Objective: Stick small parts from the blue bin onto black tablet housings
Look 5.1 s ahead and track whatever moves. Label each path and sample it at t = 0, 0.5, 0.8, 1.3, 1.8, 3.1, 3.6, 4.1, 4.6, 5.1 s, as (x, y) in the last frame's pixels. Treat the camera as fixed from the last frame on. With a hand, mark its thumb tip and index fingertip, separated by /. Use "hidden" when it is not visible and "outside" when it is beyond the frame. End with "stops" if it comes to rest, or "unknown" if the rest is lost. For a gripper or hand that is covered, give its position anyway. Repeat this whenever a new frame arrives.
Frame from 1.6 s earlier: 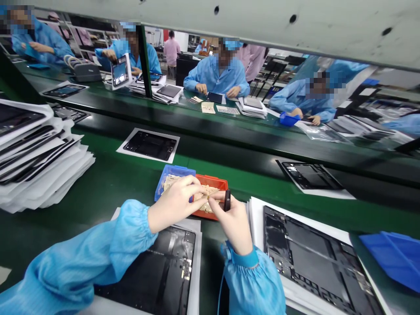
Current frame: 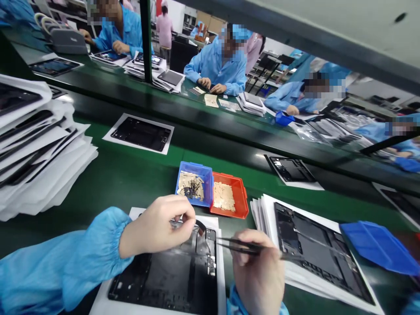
black tweezers: (259, 249) (222, 244) (211, 239) (212, 239) (188, 220) (175, 221) (176, 220) (175, 221) (179, 222) (185, 229)
small black flex cable part: (199, 225) (180, 222) (175, 225) (177, 221) (163, 209) (154, 219) stops
left hand: (188, 216)/(187, 225) (168, 217)/(168, 224) (163, 222)/(164, 230) (150, 198)/(148, 201) (157, 217)/(154, 218) (137, 220)/(140, 223) (137, 220)/(141, 223) (141, 222)/(148, 218) (141, 223)/(151, 216) (140, 224)/(157, 215)
right hand: (268, 242)/(241, 235) (206, 234)/(207, 226) (200, 232)/(192, 226) (199, 231)/(193, 223) (180, 215)/(177, 209) (162, 216)/(161, 219) (161, 216)/(161, 219) (160, 217)/(160, 218) (166, 216)/(165, 218) (173, 220)/(169, 220)

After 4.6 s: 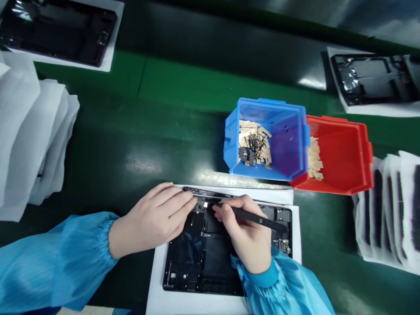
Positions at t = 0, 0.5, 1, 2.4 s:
black tweezers: (251, 217) (282, 250) (221, 212) (326, 220)
black tablet housing on white foam sheet: (226, 244) (226, 244) (226, 244) (228, 253)
left hand: (185, 212)/(196, 200) (183, 212)/(205, 199) (187, 231)/(197, 205) (214, 213)/(225, 205)
right hand: (222, 203)/(221, 206) (245, 222)/(235, 220) (216, 209)/(213, 209) (307, 217)/(298, 213)

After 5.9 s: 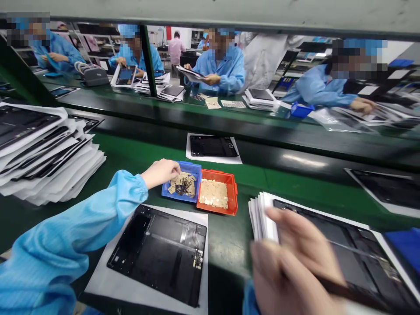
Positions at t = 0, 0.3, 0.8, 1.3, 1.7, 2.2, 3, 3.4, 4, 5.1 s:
black tweezers: (335, 287) (217, 195) (229, 206) (223, 198) (229, 189) (225, 197) (231, 201) (273, 243) (188, 269) (170, 237)
small black flex cable part: (177, 176) (196, 183) (208, 191) (203, 191) (201, 188) (210, 192) (216, 198) (245, 225) (164, 263) (143, 210)
left hand: (177, 174)/(179, 175) (193, 182)/(192, 182) (207, 192)/(208, 192) (203, 191)/(203, 191) (201, 190)/(202, 190) (209, 191)/(208, 190) (209, 193)/(209, 196) (207, 180)/(207, 184) (159, 258)/(158, 263) (135, 209)/(128, 214)
right hand: (253, 218)/(249, 201) (201, 187)/(200, 183) (210, 193)/(207, 189) (208, 191)/(204, 190) (219, 188)/(216, 188) (215, 197)/(210, 193) (221, 200)/(217, 200) (259, 230)/(277, 208) (169, 261)/(189, 213) (158, 223)/(161, 218)

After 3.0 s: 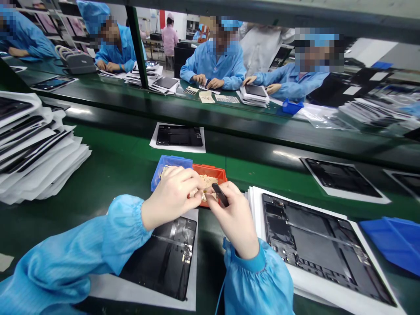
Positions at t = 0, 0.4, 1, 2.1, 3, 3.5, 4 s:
black tweezers: (220, 194) (259, 235) (173, 265) (154, 233) (151, 221) (156, 203) (156, 202)
small black flex cable part: (205, 192) (233, 218) (148, 259) (126, 205) (123, 208) (137, 195) (137, 201)
left hand: (198, 186)/(198, 189) (198, 174)/(197, 178) (143, 254)/(141, 260) (118, 205)/(109, 210) (120, 203)/(116, 211) (136, 202)/(136, 201) (127, 203)/(131, 205)
right hand: (210, 193)/(206, 193) (246, 222)/(265, 200) (154, 256)/(175, 208) (142, 219)/(147, 213) (144, 213)/(137, 212) (152, 199)/(149, 196) (149, 196)/(146, 199)

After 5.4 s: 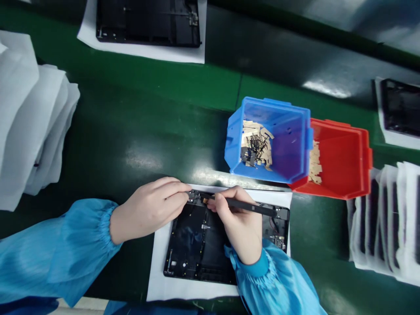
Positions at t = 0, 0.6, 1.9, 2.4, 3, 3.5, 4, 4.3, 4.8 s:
black tweezers: (243, 206) (243, 205) (243, 207) (251, 210) (251, 209) (200, 241) (223, 209) (194, 247) (310, 220)
left hand: (183, 200)/(185, 200) (182, 201)/(186, 201) (183, 202)/(196, 195) (183, 204)/(197, 194) (183, 204)/(200, 195) (176, 206)/(189, 192) (185, 217)/(195, 199) (185, 212)/(196, 197) (179, 209)/(199, 203)
right hand: (215, 193)/(216, 201) (215, 193)/(216, 201) (213, 195)/(214, 200) (222, 197)/(222, 199) (222, 197)/(221, 201) (196, 219)/(205, 217) (218, 198)/(219, 204) (201, 213)/(197, 216) (297, 215)/(290, 197)

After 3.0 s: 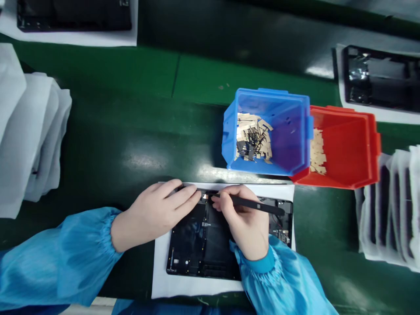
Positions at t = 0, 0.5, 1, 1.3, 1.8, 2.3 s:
black tweezers: (249, 204) (199, 239) (221, 205) (193, 245) (315, 212) (316, 212)
black tablet housing on white foam sheet: (228, 236) (228, 236) (228, 236) (228, 236) (229, 240) (229, 251)
left hand: (182, 202)/(199, 193) (175, 205)/(187, 190) (185, 216)/(195, 197) (185, 210)/(195, 194) (179, 208)/(198, 200) (214, 207)/(218, 191)
right hand: (221, 193)/(221, 198) (196, 217)/(204, 215) (217, 195)/(218, 200) (200, 211)/(197, 214) (301, 207)/(293, 190) (299, 203)/(297, 202)

